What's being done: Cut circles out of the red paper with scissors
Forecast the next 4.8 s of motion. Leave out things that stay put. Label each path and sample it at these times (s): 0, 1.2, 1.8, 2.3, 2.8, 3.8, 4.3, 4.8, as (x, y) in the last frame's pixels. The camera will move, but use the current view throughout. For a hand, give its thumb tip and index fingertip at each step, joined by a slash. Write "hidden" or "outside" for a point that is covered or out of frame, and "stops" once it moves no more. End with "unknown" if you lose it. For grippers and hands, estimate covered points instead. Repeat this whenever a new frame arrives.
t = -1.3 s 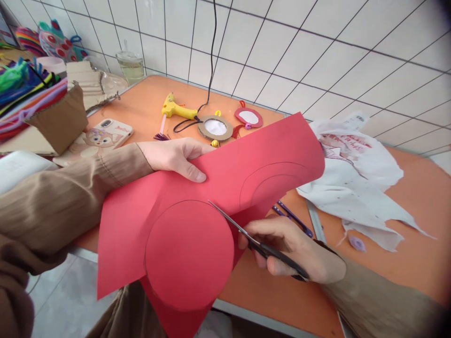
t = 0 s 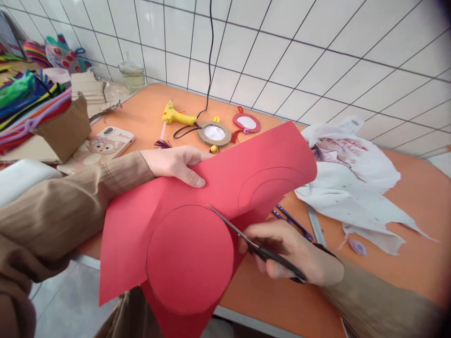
red paper sheet: (201, 214) (212, 209) (215, 199) (227, 177) (323, 177) (250, 172) (256, 167) (255, 168)
black-handled scissors: (251, 244) (260, 214) (262, 217) (262, 209) (282, 234) (277, 190) (286, 189) (286, 191)
left hand: (207, 189)/(233, 177) (179, 174)/(196, 171) (224, 141)/(241, 143) (242, 136)/(253, 143) (293, 111)/(315, 89) (263, 77)/(276, 56) (217, 106)/(212, 96) unknown
right hand: (266, 273)/(246, 259) (278, 229)/(248, 229) (289, 235)/(243, 224) (277, 226)/(242, 213) (282, 274)/(259, 233) (294, 201)/(259, 196) (306, 203)/(265, 193) (306, 205)/(266, 197)

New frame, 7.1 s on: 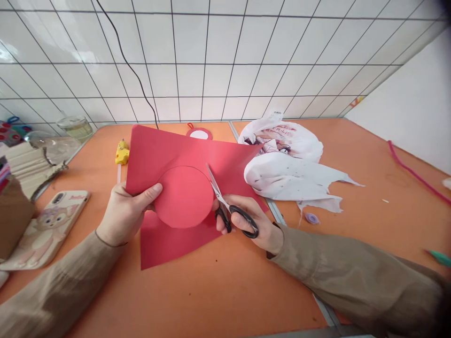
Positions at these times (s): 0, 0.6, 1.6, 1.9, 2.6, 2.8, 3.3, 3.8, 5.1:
red paper sheet: (190, 190) (189, 194) (189, 197) (188, 198) stops
left hand: (162, 187)/(158, 186) (164, 190)/(159, 194) (162, 193)/(160, 187) (161, 193)/(159, 186) stops
right hand: (232, 214)/(215, 211) (231, 216)/(215, 214) (228, 218)/(217, 219) (228, 218)/(217, 218) (227, 221)/(212, 215) (226, 221)/(212, 215) (224, 222)/(211, 215) (224, 222)/(211, 215) (225, 222)/(221, 222)

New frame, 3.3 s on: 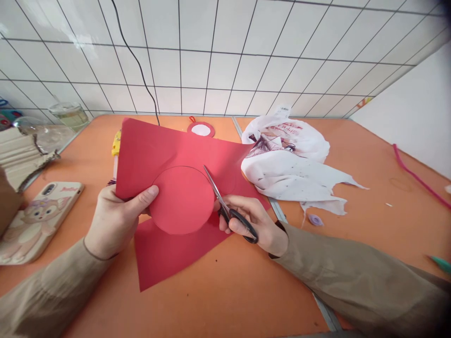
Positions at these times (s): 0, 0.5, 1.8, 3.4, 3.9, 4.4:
left hand: (157, 189)/(154, 189) (156, 191)/(153, 188) (159, 192)/(156, 190) (153, 190)/(152, 189) (150, 198)/(157, 180) unknown
right hand: (229, 222)/(212, 213) (228, 222)/(213, 214) (229, 222)/(222, 222) (227, 224)/(217, 219) (227, 221)/(218, 217) (228, 224)/(213, 218)

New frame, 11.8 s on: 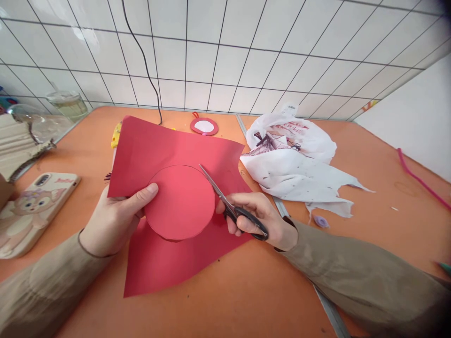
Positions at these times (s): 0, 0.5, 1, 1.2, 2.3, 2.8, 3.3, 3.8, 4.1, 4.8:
left hand: (156, 184)/(154, 183) (158, 181)/(157, 172) (158, 181)/(156, 169) (156, 181)/(156, 171) (156, 183)/(155, 166) (158, 183)/(156, 172) stops

